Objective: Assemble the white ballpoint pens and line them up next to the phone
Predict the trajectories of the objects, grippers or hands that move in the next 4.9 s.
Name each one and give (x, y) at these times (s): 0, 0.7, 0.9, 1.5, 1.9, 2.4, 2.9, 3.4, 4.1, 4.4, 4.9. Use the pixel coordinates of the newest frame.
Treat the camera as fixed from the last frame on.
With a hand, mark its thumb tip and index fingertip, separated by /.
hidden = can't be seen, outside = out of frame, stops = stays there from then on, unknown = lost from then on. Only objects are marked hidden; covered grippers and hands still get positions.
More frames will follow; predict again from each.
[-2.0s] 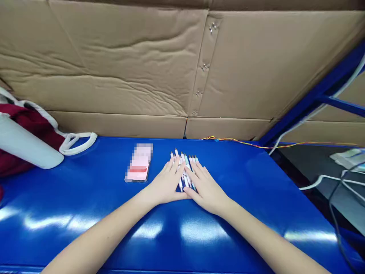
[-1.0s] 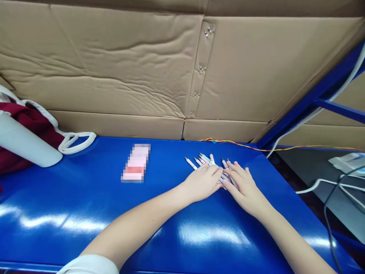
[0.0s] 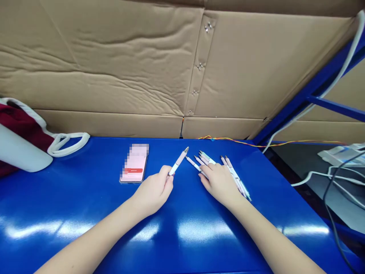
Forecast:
white and pink ballpoint pen: (173, 170) (165, 181) (168, 185) (164, 189) (165, 191) (164, 191) (163, 191) (160, 187) (165, 185) stops
small metal pen tip cone: (186, 149) (188, 177) (192, 186) (185, 189) (186, 191) (185, 190) (188, 189) (193, 181) (186, 190) (186, 190) (188, 182)
left hand: (170, 176)/(172, 178) (162, 184)/(164, 182) (166, 188)/(167, 184) (172, 190)/(168, 189) (173, 193)/(168, 191) (171, 192)/(167, 192) (171, 192)/(168, 191) (167, 187)/(165, 186) (179, 187)/(177, 186) (177, 186)/(175, 190) (176, 185)/(173, 179)
right hand: (202, 173)/(202, 171) (205, 169)/(205, 177) (187, 175)/(193, 193) (182, 182)/(183, 187) (181, 184)/(184, 190) (180, 191)/(181, 184) (183, 190)/(182, 187) (192, 181)/(187, 176) (183, 188)/(181, 185) (185, 187)/(183, 186) (192, 183)/(184, 178)

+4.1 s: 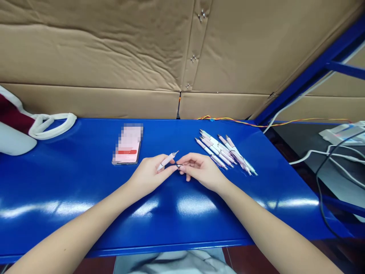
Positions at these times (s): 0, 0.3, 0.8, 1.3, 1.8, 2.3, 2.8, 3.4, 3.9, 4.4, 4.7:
white and pink ballpoint pen: (161, 165) (163, 166) (164, 164) (153, 173) (152, 171) (154, 171) (155, 173) (153, 169) (155, 170) (157, 172) (157, 172)
small metal pen tip cone: (181, 166) (181, 166) (184, 160) (176, 156) (176, 156) (176, 156) (176, 156) (180, 162) (176, 167) stops
left hand: (175, 167)/(174, 166) (173, 166)/(171, 170) (172, 165)/(170, 160) (161, 172)/(156, 165) (160, 171)/(157, 171) (161, 172)/(160, 170) (163, 173)/(162, 172) (161, 169)/(162, 170) (162, 170)/(164, 170) (165, 173)/(166, 173) (165, 172)/(166, 173)
right hand: (179, 168)/(177, 165) (181, 166)/(180, 166) (189, 163)/(181, 159) (183, 167)/(178, 155) (181, 162)/(178, 163) (181, 164)/(178, 166) (175, 167)/(172, 169) (180, 163)/(177, 158) (180, 167)/(178, 168) (176, 169)/(175, 170) (175, 169)/(173, 164)

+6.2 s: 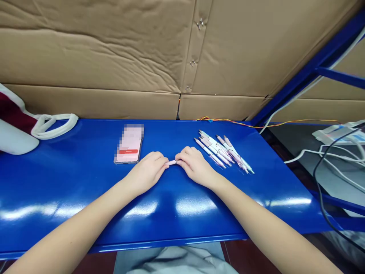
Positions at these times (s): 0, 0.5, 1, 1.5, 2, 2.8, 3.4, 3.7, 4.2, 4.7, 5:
white and pink ballpoint pen: (161, 167) (162, 168) (148, 149) (146, 155) (147, 149) stops
white and pink ballpoint pen: (210, 153) (210, 153) (210, 153) (207, 158) (175, 168) (168, 167) (165, 165) stops
small metal pen tip cone: (177, 161) (163, 148) (152, 136) (150, 135) stops
small metal pen tip cone: hidden hidden (196, 139) (196, 141) (187, 147) (185, 164) (183, 165) (182, 165) (182, 166) (182, 166) (187, 163)
left hand: (168, 166)/(168, 166) (169, 167)/(168, 168) (153, 141)/(149, 143) (149, 140)/(145, 143) (181, 162)/(181, 165) (172, 169)/(172, 170) (171, 168)/(171, 166) stops
right hand: (178, 161)/(175, 162) (177, 160)/(176, 165) (208, 148)/(211, 148) (205, 152)/(208, 156) (173, 167)/(177, 169) (184, 162)/(186, 171) (184, 164)/(184, 165) (184, 164)/(182, 166) (182, 166)/(180, 163) (183, 165)/(181, 167) (189, 165)/(185, 166)

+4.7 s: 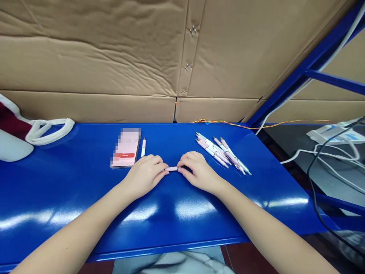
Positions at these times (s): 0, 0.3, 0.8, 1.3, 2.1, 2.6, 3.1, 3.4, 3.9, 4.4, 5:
small metal pen tip cone: (179, 169) (184, 166) (182, 166) (178, 169) (183, 168) hidden hidden hidden (187, 177) stops
right hand: (180, 168)/(178, 170) (186, 168)/(182, 169) (181, 168)/(179, 167) (177, 170)/(174, 169) (183, 168)/(177, 163) (179, 172)/(176, 169) (187, 163)/(185, 165) (186, 164)/(183, 168) (185, 164)/(183, 168) (181, 165)/(179, 168) (183, 164)/(180, 150)

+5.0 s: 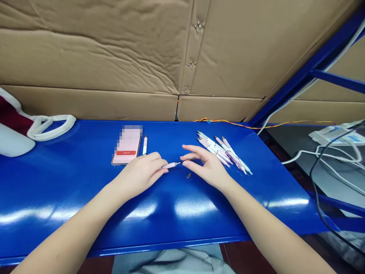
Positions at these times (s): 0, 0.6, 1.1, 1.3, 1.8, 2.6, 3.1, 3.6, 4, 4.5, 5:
white and pink ballpoint pen: (160, 168) (159, 168) (161, 171) (161, 171) (160, 170) (161, 169) (161, 169) (163, 168) (167, 164) (150, 148) (146, 153)
small metal pen tip cone: (189, 175) (185, 163) (180, 168) (179, 168) (178, 166) (178, 167) (178, 166) (180, 164) (169, 149) (157, 134) (150, 136)
left hand: (166, 169)/(168, 167) (165, 168)/(167, 166) (168, 172)/(169, 170) (169, 171)/(168, 170) (169, 170)/(168, 170) (168, 169)/(168, 170) (168, 169)/(167, 168) (170, 168)/(169, 165) (167, 166)/(165, 168) (155, 146)/(153, 141) (150, 146)/(148, 147)
right hand: (185, 163)/(182, 148) (186, 165)/(184, 164) (181, 167)/(177, 167) (182, 168)/(180, 170) (178, 168)/(176, 165) (178, 165)/(176, 165) (180, 165)/(177, 167) (180, 163)/(178, 165) (183, 160)/(180, 164) (203, 145)/(208, 143) (208, 150)/(212, 149)

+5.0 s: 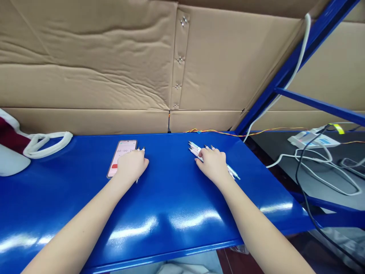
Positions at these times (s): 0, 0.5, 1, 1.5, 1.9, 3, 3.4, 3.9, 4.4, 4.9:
white and pink ballpoint pen: (201, 158) (199, 158) (159, 171) (159, 177) (159, 176) (157, 177) (158, 178) (156, 178) (148, 181) (144, 183)
small metal pen tip cone: hidden hidden (172, 161) (175, 176) (175, 173) (174, 175) (175, 176) (180, 173) (178, 173) (176, 175)
left hand: (144, 157)/(142, 158) (160, 167)/(154, 170) (167, 170)/(169, 170) (167, 178)/(166, 177) (167, 177)/(166, 175) (167, 177)/(166, 177) (167, 178)/(165, 177) (164, 178)/(162, 178) (162, 178)/(169, 171) (168, 177)/(166, 180)
right hand: (198, 158)/(201, 157) (200, 156)/(202, 158) (168, 175)/(170, 176) (175, 174)/(174, 178) (177, 173)/(175, 172) (176, 175)/(174, 177) (177, 176)/(176, 176) (183, 172)/(181, 173) (184, 172)/(179, 173) (178, 174)/(175, 176)

